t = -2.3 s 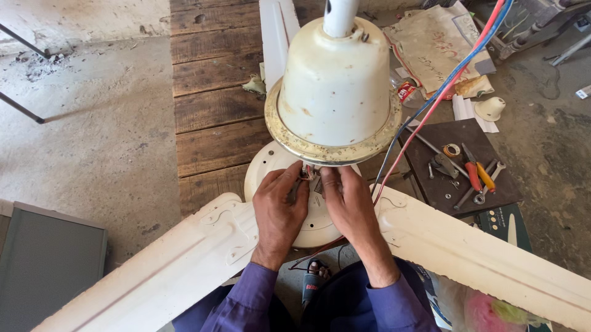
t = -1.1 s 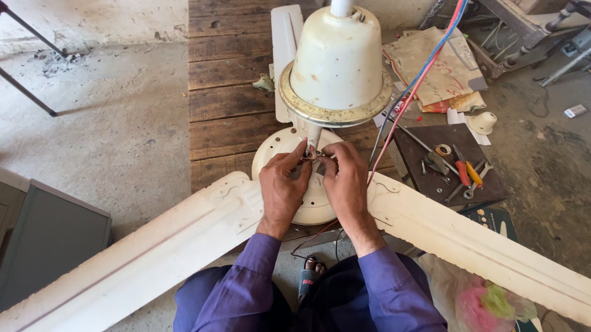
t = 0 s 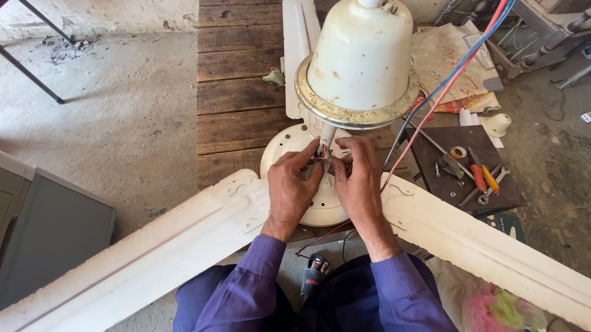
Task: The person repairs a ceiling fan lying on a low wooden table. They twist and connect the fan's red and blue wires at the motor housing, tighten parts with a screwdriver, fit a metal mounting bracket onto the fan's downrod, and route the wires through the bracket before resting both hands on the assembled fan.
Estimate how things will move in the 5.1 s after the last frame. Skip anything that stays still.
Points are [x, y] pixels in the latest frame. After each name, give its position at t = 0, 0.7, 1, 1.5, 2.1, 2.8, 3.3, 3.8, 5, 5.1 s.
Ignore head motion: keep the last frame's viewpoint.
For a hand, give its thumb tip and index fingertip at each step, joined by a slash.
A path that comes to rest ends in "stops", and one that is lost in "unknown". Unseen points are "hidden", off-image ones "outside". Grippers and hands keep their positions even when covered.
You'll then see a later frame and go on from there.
left hand: [322, 164]/[317, 136] [321, 167]/[318, 137] [323, 167]/[318, 137] [318, 170]/[313, 141] [320, 170]/[315, 140] [321, 167]/[317, 138] [321, 166]/[316, 136] [320, 177]/[312, 144] [462, 168]/[459, 169] [462, 168]/[464, 168]
right hand: [333, 161]/[339, 147] [333, 152]/[334, 149] [334, 164]/[340, 143] [330, 160]/[332, 149] [333, 156]/[331, 152] [335, 152]/[335, 149] [333, 156]/[336, 147] [343, 168]/[347, 151] [572, 198]/[580, 196] [571, 196]/[575, 195]

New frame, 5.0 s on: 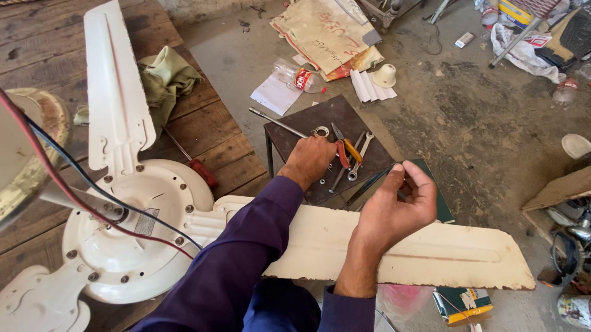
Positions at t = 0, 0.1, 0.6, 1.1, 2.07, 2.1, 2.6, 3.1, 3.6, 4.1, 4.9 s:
small metal nut: hidden hidden hidden [327, 167] [82, 216] [89, 211] [112, 208] [104, 212] [100, 211] [100, 220] [89, 222]
left hand: [328, 152]/[328, 153] [328, 151]/[332, 150] [326, 159]/[333, 157] [321, 165]/[313, 162] [73, 215]/[80, 207] [81, 213]/[86, 206] [104, 216]/[105, 203] [99, 220]/[97, 208] [96, 216]/[93, 206] [95, 224]/[92, 211] [86, 228]/[81, 214]
right hand: [397, 168]/[404, 164] [396, 166]/[400, 164] [389, 165]/[394, 162] [357, 159]/[363, 156] [60, 318]/[58, 311] [54, 321]/[49, 313] [88, 230]/[93, 209] [119, 213]/[102, 197] [118, 211]/[105, 197] [123, 209]/[112, 202] [130, 205]/[111, 197]

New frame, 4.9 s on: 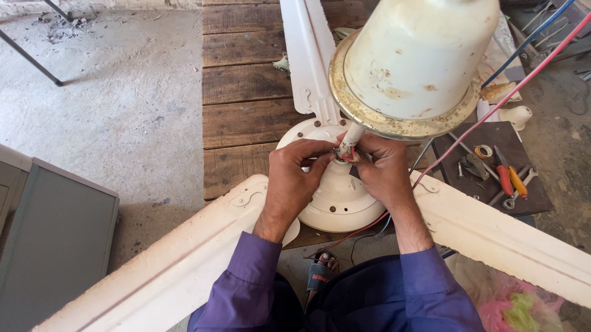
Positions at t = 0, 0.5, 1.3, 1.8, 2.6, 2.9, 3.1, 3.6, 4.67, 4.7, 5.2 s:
left hand: [332, 154]/[333, 142] [329, 151]/[322, 145] [312, 157]/[325, 137] [311, 158]/[327, 141] [319, 156]/[328, 141] [317, 155]/[328, 143] [318, 159]/[331, 144] [321, 159]/[331, 146] [327, 157]/[331, 142] stops
right hand: [346, 149]/[339, 137] [344, 152]/[337, 139] [340, 153]/[338, 133] [340, 153]/[337, 134] [360, 153]/[355, 142] stops

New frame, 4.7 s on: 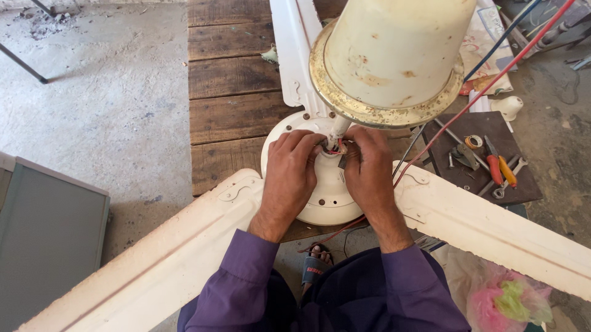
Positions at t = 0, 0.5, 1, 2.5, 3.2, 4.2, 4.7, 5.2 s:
silver combination wrench: [511, 178] [511, 178] [511, 178] [491, 184] [567, 113] [343, 147] [324, 180] [340, 176]
left hand: [315, 149]/[322, 135] [314, 147]/[320, 136] [320, 147]/[321, 141] [400, 225]/[422, 216] [337, 172]/[337, 164] [317, 143]/[313, 140] [312, 144]/[310, 145] [313, 144]/[310, 146]
right hand: [352, 145]/[344, 136] [351, 147]/[343, 134] [350, 153]/[337, 133] [499, 170]/[510, 173] [585, 103]/[574, 94] [342, 148]/[350, 151] [321, 206]/[329, 201] [339, 185]/[346, 205]

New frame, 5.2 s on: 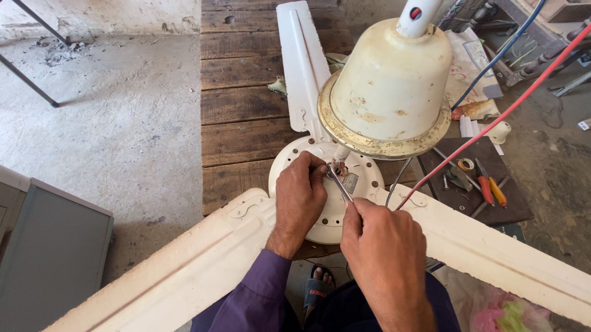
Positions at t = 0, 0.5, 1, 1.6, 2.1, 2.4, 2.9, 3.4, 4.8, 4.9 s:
silver combination wrench: [348, 196] [341, 196] [339, 200] [334, 201] [344, 196] [344, 193] [343, 194] [333, 199] [343, 189] [334, 197]
right hand: [349, 205]/[355, 224] [339, 206]/[350, 215] [339, 213]/[349, 224] [331, 228]/[341, 218] [341, 206]/[353, 218] [346, 198]/[360, 216] [342, 198]/[346, 188] [330, 222]/[339, 220] [341, 194]/[348, 202] [334, 218]/[342, 220]

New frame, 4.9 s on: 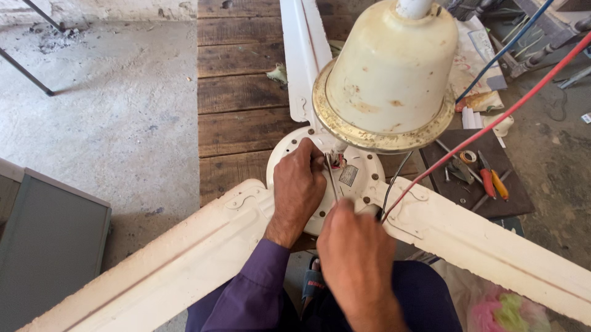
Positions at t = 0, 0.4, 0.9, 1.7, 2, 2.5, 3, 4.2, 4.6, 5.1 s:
silver combination wrench: [334, 189] [335, 193] [338, 179] [345, 187] [338, 192] [330, 201] [335, 159] [330, 193] stops
right hand: [334, 210]/[342, 212] [331, 221]/[339, 229] [341, 190]/[345, 198] [340, 189]/[346, 195] [334, 210]/[337, 225] [322, 225]/[329, 245] [343, 156]/[355, 175] [325, 221]/[335, 229] stops

